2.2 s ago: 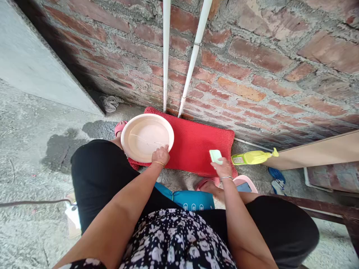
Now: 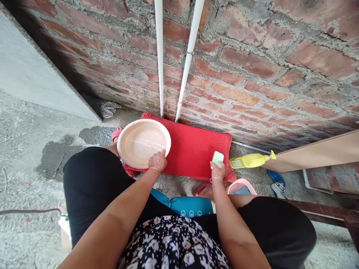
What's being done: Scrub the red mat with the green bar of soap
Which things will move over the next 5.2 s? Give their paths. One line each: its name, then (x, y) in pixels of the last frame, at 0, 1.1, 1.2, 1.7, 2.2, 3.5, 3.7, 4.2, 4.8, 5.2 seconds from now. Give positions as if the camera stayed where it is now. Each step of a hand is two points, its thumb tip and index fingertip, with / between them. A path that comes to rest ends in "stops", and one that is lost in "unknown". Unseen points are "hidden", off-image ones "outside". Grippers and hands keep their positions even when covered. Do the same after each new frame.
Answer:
pale green soap bar: hidden hidden (208, 155) (193, 151) (228, 166) hidden hidden (200, 158) (192, 156) (205, 160)

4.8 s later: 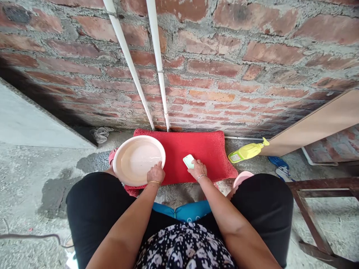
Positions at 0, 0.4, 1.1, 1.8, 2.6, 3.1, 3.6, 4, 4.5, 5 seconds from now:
pale green soap bar: (189, 161) (203, 162) (197, 170) (199, 171) (202, 169) (179, 163) (198, 159) (181, 156) (203, 157) (198, 162)
right hand: (190, 170)/(193, 164) (199, 169)/(205, 165) (194, 180)/(199, 174) (196, 180)/(201, 176) (198, 177)/(203, 172) (180, 172)/(181, 163) (194, 166)/(200, 160) (179, 163)/(182, 156) (198, 164)/(204, 159) (195, 169)/(200, 163)

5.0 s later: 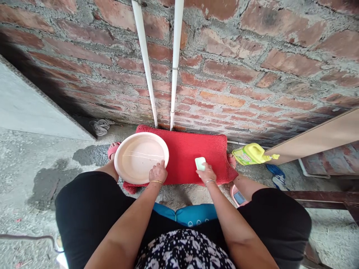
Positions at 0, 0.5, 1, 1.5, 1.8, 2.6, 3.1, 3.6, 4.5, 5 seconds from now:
pale green soap bar: (200, 164) (188, 168) (205, 171) (177, 161) (185, 159) (173, 158) (215, 161) (173, 157) (176, 159) (213, 162)
right hand: (197, 171)/(202, 165) (187, 177)/(191, 169) (202, 178)/(206, 172) (176, 170)/(179, 163) (184, 167)/(187, 160) (172, 167)/(175, 160) (210, 165)/(216, 163) (173, 165)/(176, 158) (177, 168)/(180, 161) (207, 167)/(213, 165)

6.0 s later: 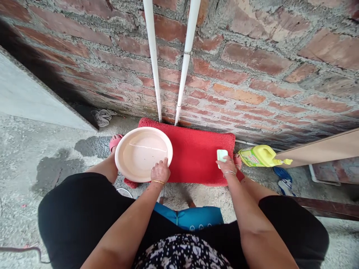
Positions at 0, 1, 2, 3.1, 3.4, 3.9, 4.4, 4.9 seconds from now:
pale green soap bar: (222, 155) (220, 148) (220, 143) (222, 138) (219, 141) (180, 138) (227, 150) (176, 147)
right hand: (217, 161)/(222, 158) (215, 153)/(220, 150) (215, 148)/(221, 145) (217, 142)/(223, 140) (214, 146)/(220, 143) (178, 145)/(182, 140) (221, 153)/(227, 151) (174, 154)/(177, 149)

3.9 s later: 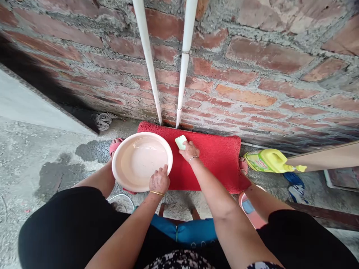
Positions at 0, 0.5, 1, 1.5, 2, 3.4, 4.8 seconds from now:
pale green soap bar: (181, 142) (233, 155) (177, 152) (230, 160) (176, 159) (232, 170) (187, 148)
left hand: (164, 175)/(166, 165) (165, 175)/(166, 165) (164, 174)/(166, 165) (164, 175)/(167, 166) (165, 174)/(166, 165) (164, 175)/(167, 166) (168, 162)/(170, 161)
right hand: (180, 150)/(183, 144) (225, 158)/(232, 156) (175, 159)/(178, 154) (222, 164)/(230, 163) (171, 167)/(176, 163) (226, 174)/(233, 172) (185, 158)/(189, 151)

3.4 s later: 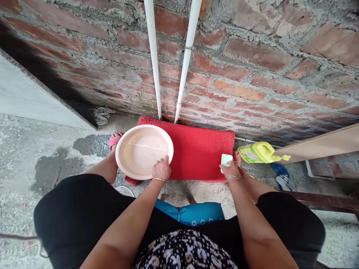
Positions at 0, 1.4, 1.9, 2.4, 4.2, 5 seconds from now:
pale green soap bar: (227, 161) (185, 141) (220, 146) (191, 135) (237, 153) (218, 152)
left hand: (165, 165)/(167, 157) (169, 153)/(170, 152) (163, 154)/(163, 154) (167, 152)/(165, 149) (159, 160)/(156, 153) (159, 160)/(154, 152)
right hand: (221, 164)/(227, 163) (184, 150)/(187, 144) (216, 152)/(221, 150) (188, 141)/(193, 138) (229, 156)/(235, 155) (213, 159)/(219, 156)

